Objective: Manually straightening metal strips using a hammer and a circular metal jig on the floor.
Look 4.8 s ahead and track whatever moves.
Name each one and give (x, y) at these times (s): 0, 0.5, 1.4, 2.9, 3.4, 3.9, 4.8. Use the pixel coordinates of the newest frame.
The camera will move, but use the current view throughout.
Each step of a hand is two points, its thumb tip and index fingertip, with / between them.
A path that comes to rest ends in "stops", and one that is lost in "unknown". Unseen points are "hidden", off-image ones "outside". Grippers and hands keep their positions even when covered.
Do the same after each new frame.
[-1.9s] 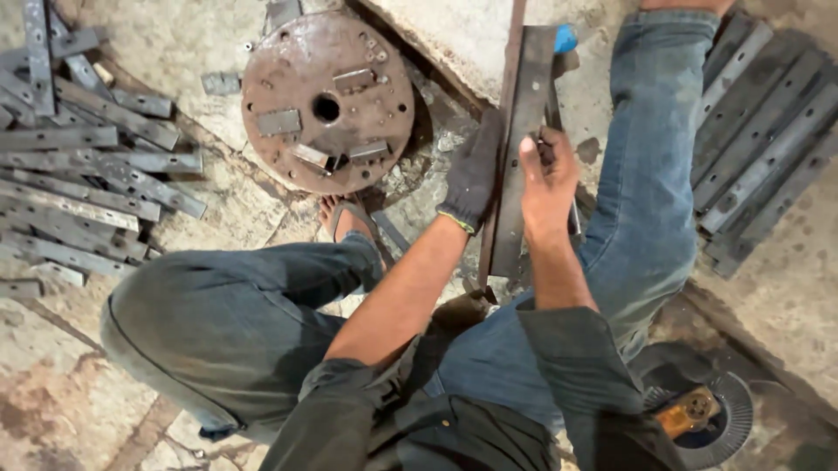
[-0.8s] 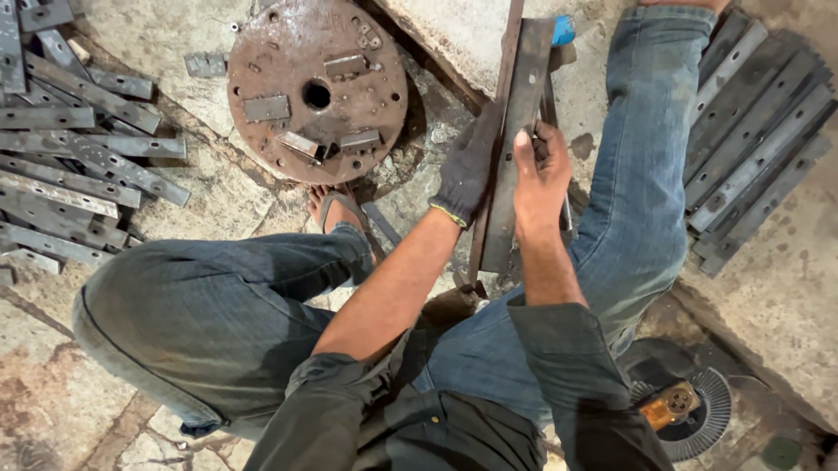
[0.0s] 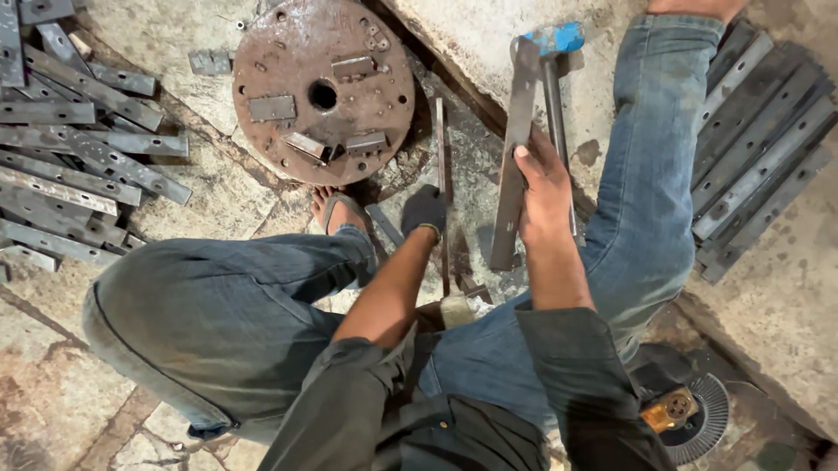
grey metal strip with holes: (516, 154) (516, 195) (364, 97) (354, 115) (358, 110) (357, 100) (538, 117)
blue-headed hammer: (554, 111) (554, 111) (554, 105) (374, 155) (360, 105) (438, 131) (523, 60)
left hand: (447, 190)/(438, 195) (458, 151)/(456, 142) (381, 148)/(376, 160) (376, 160)/(372, 172) (372, 153)/(372, 168) (378, 153)/(375, 168) (492, 173)/(502, 177)
right hand: (522, 153)/(527, 128) (497, 206)/(496, 170) (552, 152)/(575, 144) (417, 207)/(429, 223) (396, 167)/(422, 147) (468, 179)/(489, 184) (522, 137)/(525, 129)

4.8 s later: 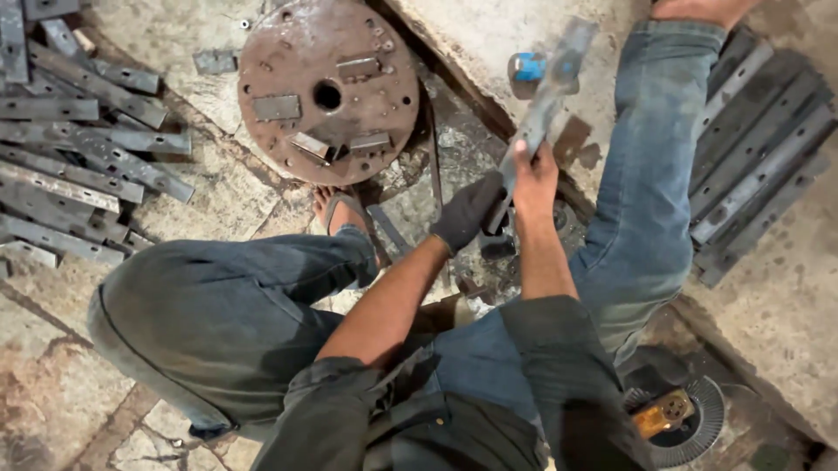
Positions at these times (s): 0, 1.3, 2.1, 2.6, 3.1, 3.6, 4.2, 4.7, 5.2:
grey metal strip with holes: (537, 124) (530, 147) stops
long thin rusty metal bar: (435, 177) (485, 140) (511, 151) stops
left hand: (492, 179)/(501, 183) (488, 131)/(489, 116) (514, 129)/(516, 114) stops
right hand: (521, 143)/(524, 135) (525, 169)/(524, 167) (527, 166)/(526, 160) (530, 163)/(529, 149) stops

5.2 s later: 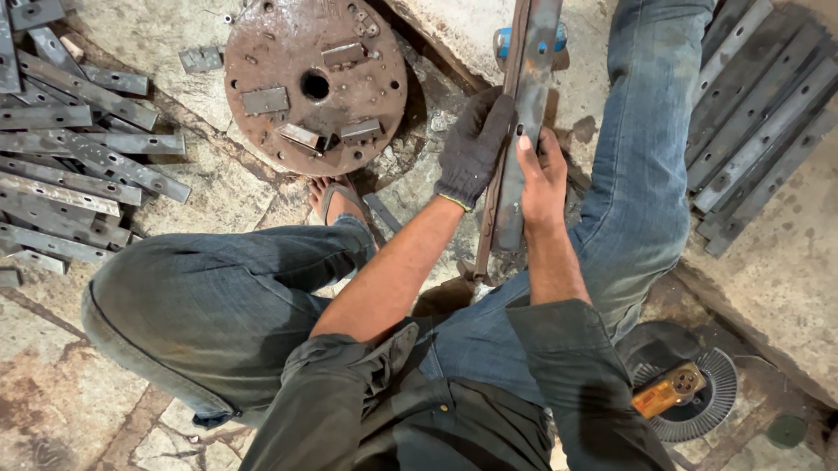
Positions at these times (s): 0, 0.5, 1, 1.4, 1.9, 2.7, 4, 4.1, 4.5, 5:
grey metal strip with holes: (528, 120) (526, 121) (526, 121) (523, 121) (524, 120) (530, 124) (512, 136) stops
long thin rusty metal bar: (501, 135) (501, 135) (499, 135) (499, 133) (499, 133) (448, 147) (485, 153) (486, 151) stops
left hand: (508, 104)/(505, 93) (506, 105)/(506, 96) (505, 105)/(503, 95) (505, 104)/(500, 91) (503, 104)/(502, 93) (454, 138)/(443, 140) (486, 113)/(487, 99) (488, 113)/(489, 99) stops

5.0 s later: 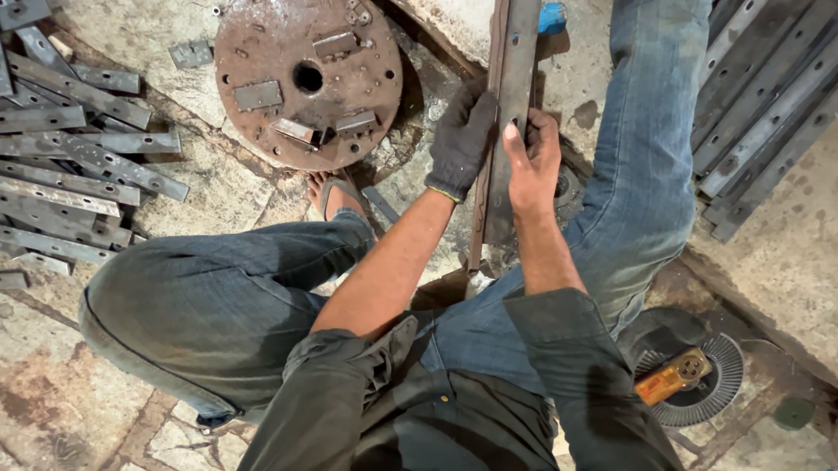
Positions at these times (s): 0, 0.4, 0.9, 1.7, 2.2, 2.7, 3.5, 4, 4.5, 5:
grey metal strip with holes: (512, 113) (513, 108) (513, 114) (513, 118) (494, 110) (457, 108) (333, 95) (354, 97) (352, 99) (358, 116)
long thin rusty metal bar: (488, 131) (490, 126) (489, 135) (490, 136) (449, 149) (440, 158) stops
blue-headed hammer: (549, 22) (549, 22) (549, 22) (549, 22) (549, 22) (549, 22) (530, 86) (542, 80) (419, 84) (367, 118)
left hand: (489, 97)/(491, 81) (490, 96)/(490, 79) (490, 99)/(491, 82) (490, 98)/(490, 88) (456, 143)/(441, 148) (395, 73)/(390, 36) (364, 143)/(367, 160) (366, 140)/(367, 154) (366, 135)/(374, 155) (372, 149)/(370, 151)
right hand: (510, 129)/(521, 115) (511, 128)/(522, 114) (510, 130)/(520, 115) (513, 132)/(522, 119) (496, 147)/(510, 127) (505, 143)/(505, 122) (514, 125)/(546, 111) (535, 119)/(552, 115) (418, 136)/(431, 143) (386, 158)/(406, 160)

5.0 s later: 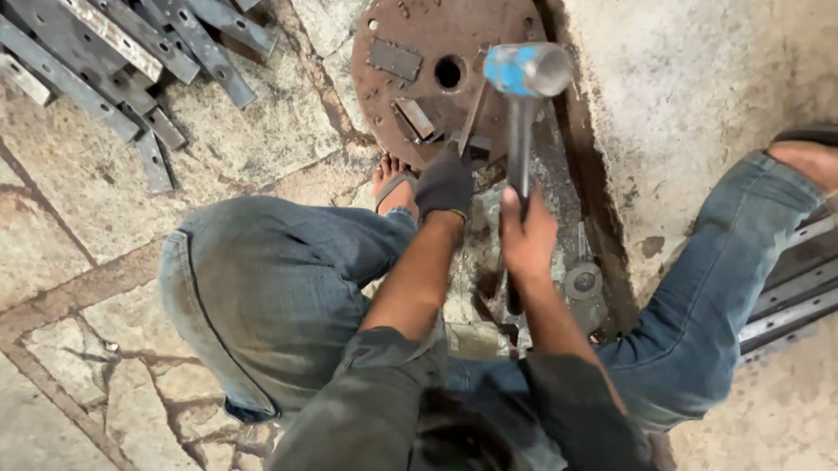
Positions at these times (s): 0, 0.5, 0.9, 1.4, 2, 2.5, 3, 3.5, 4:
grey metal strip with holes: (473, 111) (478, 114) (480, 91) (474, 97) (483, 111) (480, 102) (475, 98) (478, 87) (481, 106)
blue-headed hammer: (520, 147) (523, 140) (542, 120) (539, 153) (528, 163) (522, 139) (510, 104) (575, 113) (527, 149)
left hand: (467, 153)/(458, 150) (471, 160)/(457, 173) (471, 138)/(461, 148) (468, 143)/(459, 152) (471, 161)/(462, 177) (466, 145)/(462, 145) (468, 132)/(464, 139) (467, 156)/(459, 169) (473, 159)/(464, 175)
right hand: (507, 193)/(513, 200) (510, 185)/(514, 194) (519, 160)/(525, 169) (513, 207)/(524, 214) (509, 213)/(520, 214) (507, 187)/(522, 189) (504, 157)/(523, 160) (533, 168)/(554, 169) (507, 200)/(524, 202)

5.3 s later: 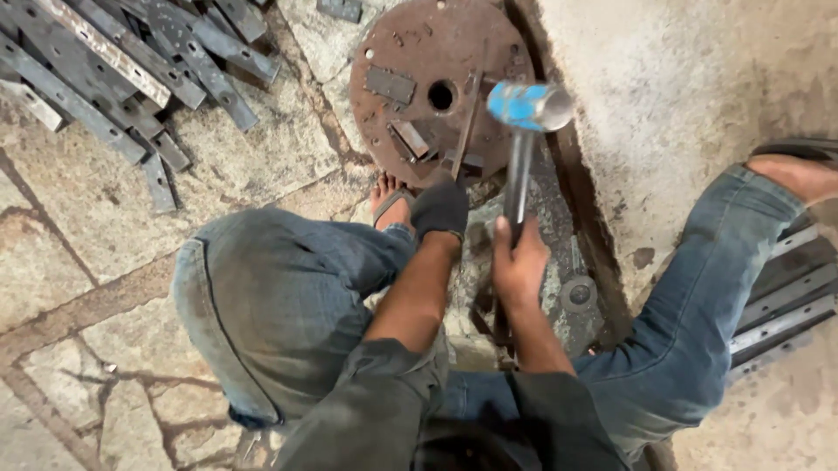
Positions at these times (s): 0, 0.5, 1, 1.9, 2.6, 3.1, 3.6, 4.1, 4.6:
grey metal strip with holes: (466, 128) (470, 130) (470, 128) (642, 251) (612, 262) (618, 252) (623, 244) (625, 298) (615, 290)
long thin rusty metal bar: (505, 234) (505, 234) (505, 234) (513, 219) (494, 234) (543, 239) (562, 241) (629, 271) (619, 255)
blue-headed hammer: (519, 177) (520, 165) (640, 216) (641, 209) stops
left hand: (460, 176)/(448, 184) (463, 180)/(451, 199) (470, 183)/(453, 195) (525, 232)/(497, 229) (498, 242)/(487, 234) (532, 252)/(521, 245) (557, 263)/(543, 236) (626, 264)/(631, 241) (611, 251)/(612, 249)
right hand: (501, 220)/(504, 223) (509, 210)/(518, 217) (612, 242)/(634, 244) (652, 265)/(634, 251) (605, 271)/(632, 260) unknown

